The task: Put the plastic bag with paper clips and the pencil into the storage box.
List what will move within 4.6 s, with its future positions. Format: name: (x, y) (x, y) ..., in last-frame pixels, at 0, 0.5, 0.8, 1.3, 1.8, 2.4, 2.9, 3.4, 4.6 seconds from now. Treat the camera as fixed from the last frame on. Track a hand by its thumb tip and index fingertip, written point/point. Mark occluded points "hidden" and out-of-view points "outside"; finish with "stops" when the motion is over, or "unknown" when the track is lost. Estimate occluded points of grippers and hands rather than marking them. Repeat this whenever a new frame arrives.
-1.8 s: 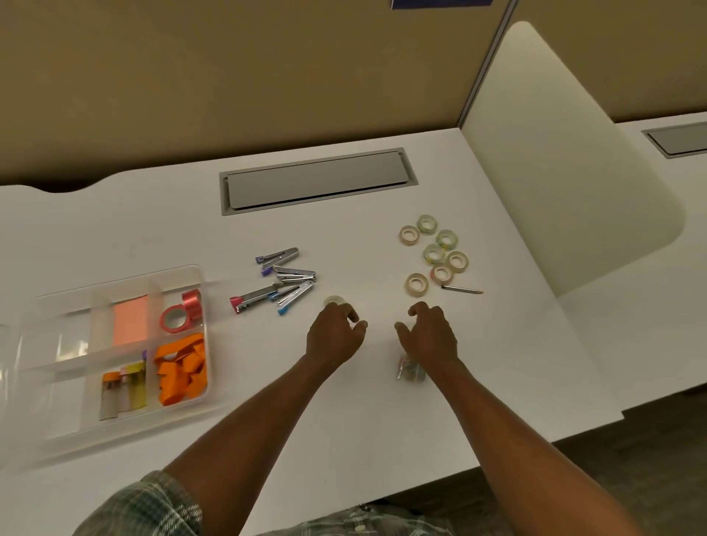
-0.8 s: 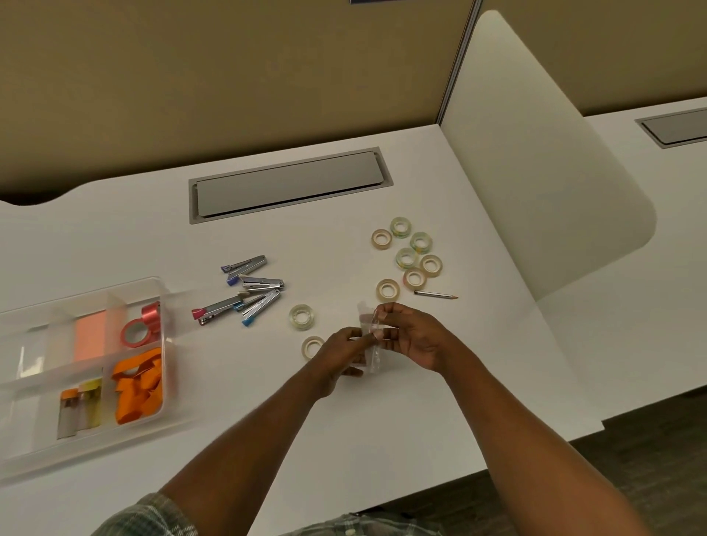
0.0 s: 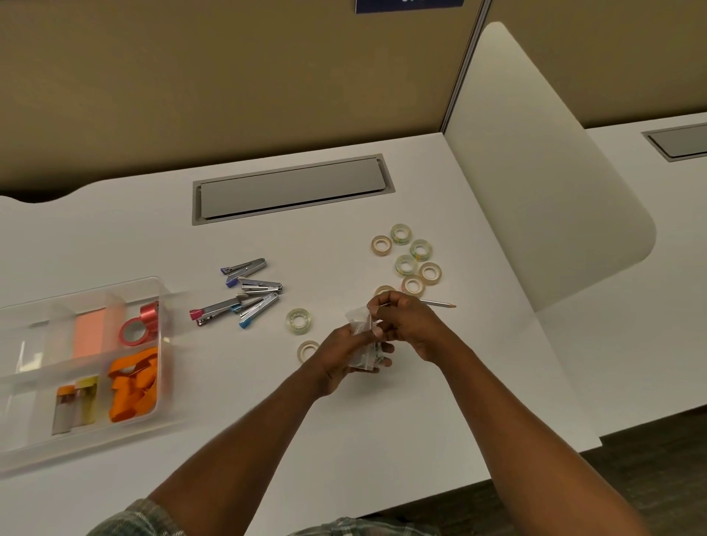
small plastic bag of paper clips: (363, 339) (370, 347) (370, 338) (358, 341) (307, 350) (187, 346) (34, 339) (79, 336) (79, 336)
short dark pencil: (439, 304) (439, 304) (439, 304) (428, 306) (415, 309) (238, 322) (130, 337) (119, 325) (103, 331)
left hand: (383, 330)/(385, 329) (389, 336)/(382, 335) (373, 334)/(378, 342) (359, 348)/(358, 347) (305, 349)/(307, 347) (169, 358)/(178, 350) (13, 348)/(23, 347) (39, 328)/(31, 322) (151, 314)/(153, 315)
right hand: (371, 310)/(370, 311) (361, 315)/(369, 318) (365, 302)/(378, 313) (414, 302)/(422, 294) (425, 327)/(428, 321) (230, 307)/(231, 306) (108, 318)/(115, 319) (90, 307)/(107, 305) (209, 330)/(214, 338)

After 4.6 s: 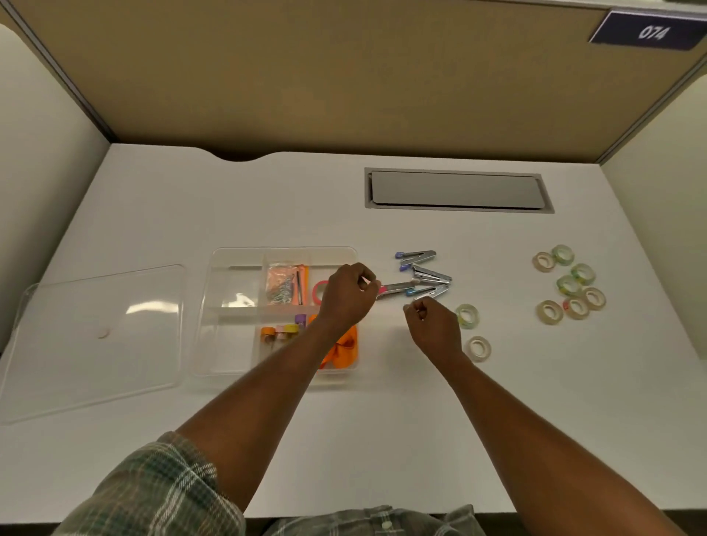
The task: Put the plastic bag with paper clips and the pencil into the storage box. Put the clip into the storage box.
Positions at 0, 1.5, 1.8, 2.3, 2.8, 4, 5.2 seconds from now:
metal clip with light blue tip: (431, 292) (411, 308) (387, 290) (268, 292) (239, 280) stops
metal clip with white tip: (432, 275) (433, 280) (423, 273) (296, 271) (249, 270) hidden (251, 287)
metal clip with pink tip: (395, 288) (395, 288) (395, 288) (395, 288) (395, 288) (395, 288) (378, 272)
left hand: (375, 281)/(372, 282) (428, 308)/(407, 303) (394, 272)/(386, 284) (266, 261)/(271, 268) (229, 242)/(238, 259) (273, 230)/(279, 247) (398, 258)/(396, 269)
right hand: (410, 306)/(411, 314) (447, 295)/(439, 293) (423, 284)/(431, 265) (287, 270)/(289, 253) (235, 272)/(241, 261) (302, 246)/(303, 249) (399, 257)/(389, 264)

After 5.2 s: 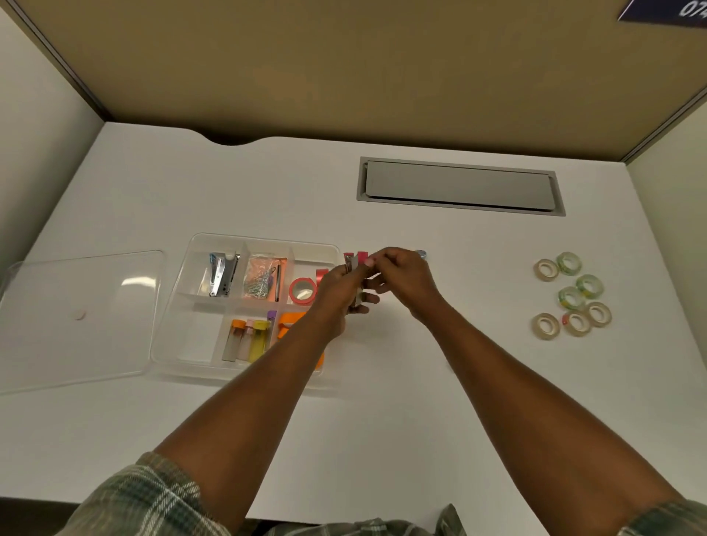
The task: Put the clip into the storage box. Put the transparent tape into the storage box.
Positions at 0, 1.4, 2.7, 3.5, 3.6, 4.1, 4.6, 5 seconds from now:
metal clip with pink tip: (356, 272) (197, 262) (218, 270) stops
metal clip with purple tip: (421, 255) (241, 262) (212, 280) hidden hidden hidden hidden hidden
greenish transparent tape roll: (452, 324) (452, 324) (452, 324) (452, 324) (453, 325) (416, 325) (371, 325) (234, 315)
beige transparent tape roll: (460, 359) (460, 359) (460, 359) (460, 359) (462, 361) (457, 370) (403, 323) (273, 306)
left hand: (373, 259)/(374, 270) (193, 261)/(198, 257) (273, 262)/(278, 255) (454, 349)/(449, 319) (454, 357)/(452, 323) (434, 369)/(423, 355) (369, 315)/(384, 316) (205, 290)/(230, 301)
right hand: (375, 258)/(364, 265) (236, 261)/(238, 248) (282, 268)/(283, 258) (462, 365)/(472, 345) (461, 378)/(472, 353) (458, 382)/(458, 357) (411, 315)/(395, 312) (265, 289)/(262, 294)

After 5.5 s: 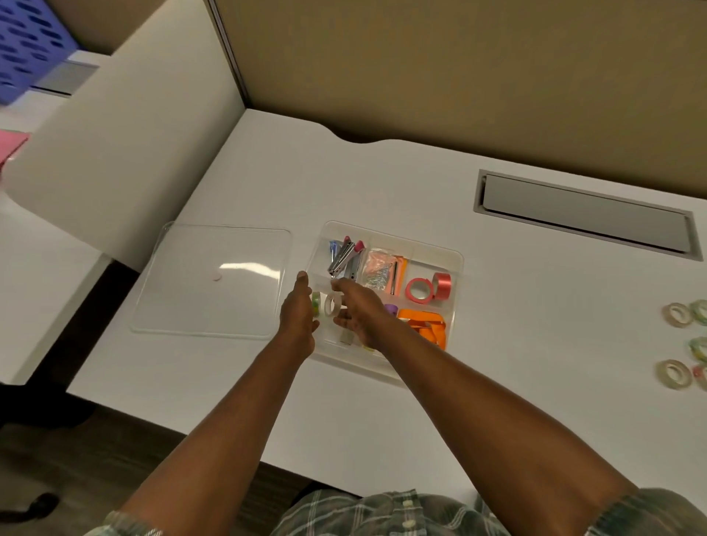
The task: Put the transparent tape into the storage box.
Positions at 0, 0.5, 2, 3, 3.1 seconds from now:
greenish transparent tape roll: (315, 304) (330, 293) stops
beige transparent tape roll: (674, 374) (674, 374) (663, 373) (596, 371) (587, 369)
transparent tape roll with red mark: (701, 377) (701, 377) (701, 377) (682, 379) (663, 382)
left hand: (302, 274)/(315, 290) (311, 274)/(327, 288) (617, 345)/(615, 368) (619, 348)/(619, 366) (610, 345)/(611, 363)
right hand: (332, 281)/(332, 289) (347, 278)/(342, 286) (660, 378)/(674, 364) (695, 396)/(704, 376) (683, 393)/(689, 375)

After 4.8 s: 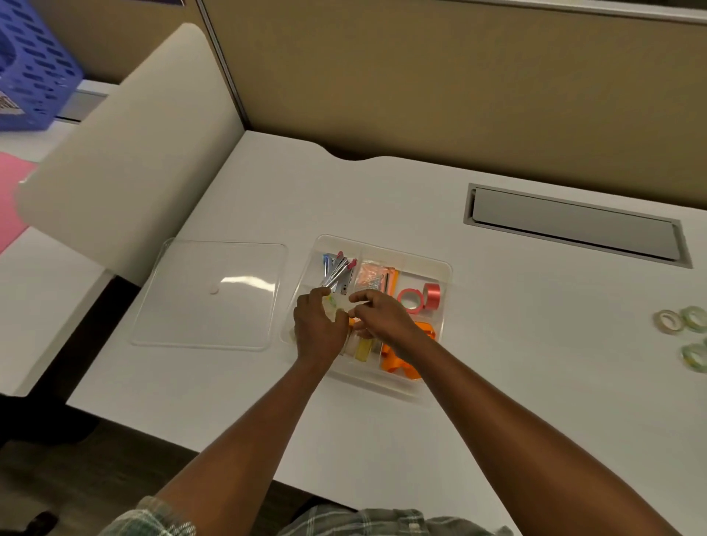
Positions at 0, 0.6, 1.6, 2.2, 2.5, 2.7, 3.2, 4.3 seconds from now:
beige transparent tape roll: (304, 320) (300, 334) stops
beige transparent tape roll: outside outside outside (691, 364) (654, 375) (635, 376) (557, 362) (308, 307)
greenish transparent tape roll: (696, 356) (696, 356) (696, 356) (696, 356) (696, 356) (690, 357) (622, 367) (323, 308)
left hand: (345, 312)/(331, 292) (504, 330)/(494, 309) (651, 386)/(639, 366) (681, 355)/(677, 362) (649, 353)/(649, 365) (632, 354)/(630, 366) (556, 337)/(559, 351) (318, 312)/(308, 304)
right hand: (359, 311)/(353, 300) (531, 336)/(519, 322) outside (685, 367)/(681, 347) (671, 372)/(683, 352) (675, 377)/(679, 356) (630, 378)/(630, 360) (323, 297)/(318, 301)

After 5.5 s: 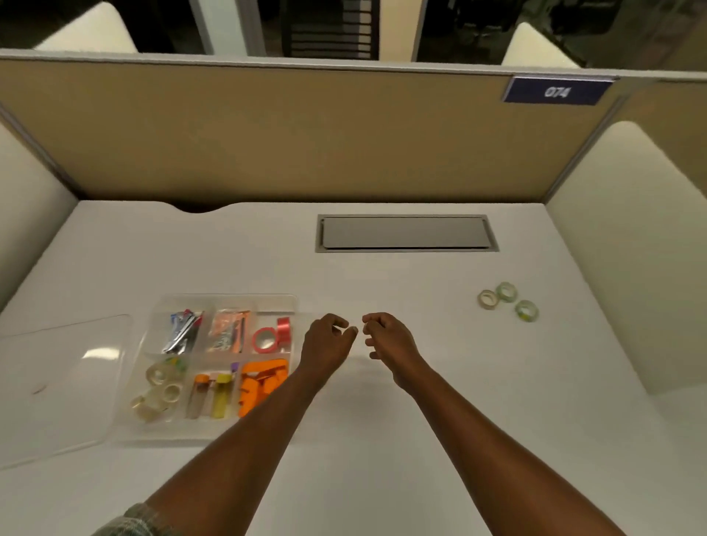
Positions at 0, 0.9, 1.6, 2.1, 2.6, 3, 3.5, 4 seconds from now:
small beige transparent tape roll: (487, 298) (489, 300) (471, 326) (444, 338) (409, 355) (356, 357) hidden hidden
greenish transparent tape roll: (527, 311) (527, 311) (527, 311) (529, 310) (474, 331) (385, 329) (274, 344) (215, 356)
left hand: (354, 327)/(348, 326) (458, 341)/(449, 341) (476, 304)/(475, 319) (455, 313)/(461, 327) (418, 330)/(426, 346) (360, 331)/(366, 343) (255, 333)/(260, 342) (159, 366)/(155, 377)
right hand: (371, 323)/(362, 320) (499, 327)/(501, 307) (477, 325)/(480, 312) (513, 331)/(516, 318) (477, 333)/(476, 319) (391, 330)/(382, 314) (276, 344)/(261, 325) (209, 366)/(201, 350)

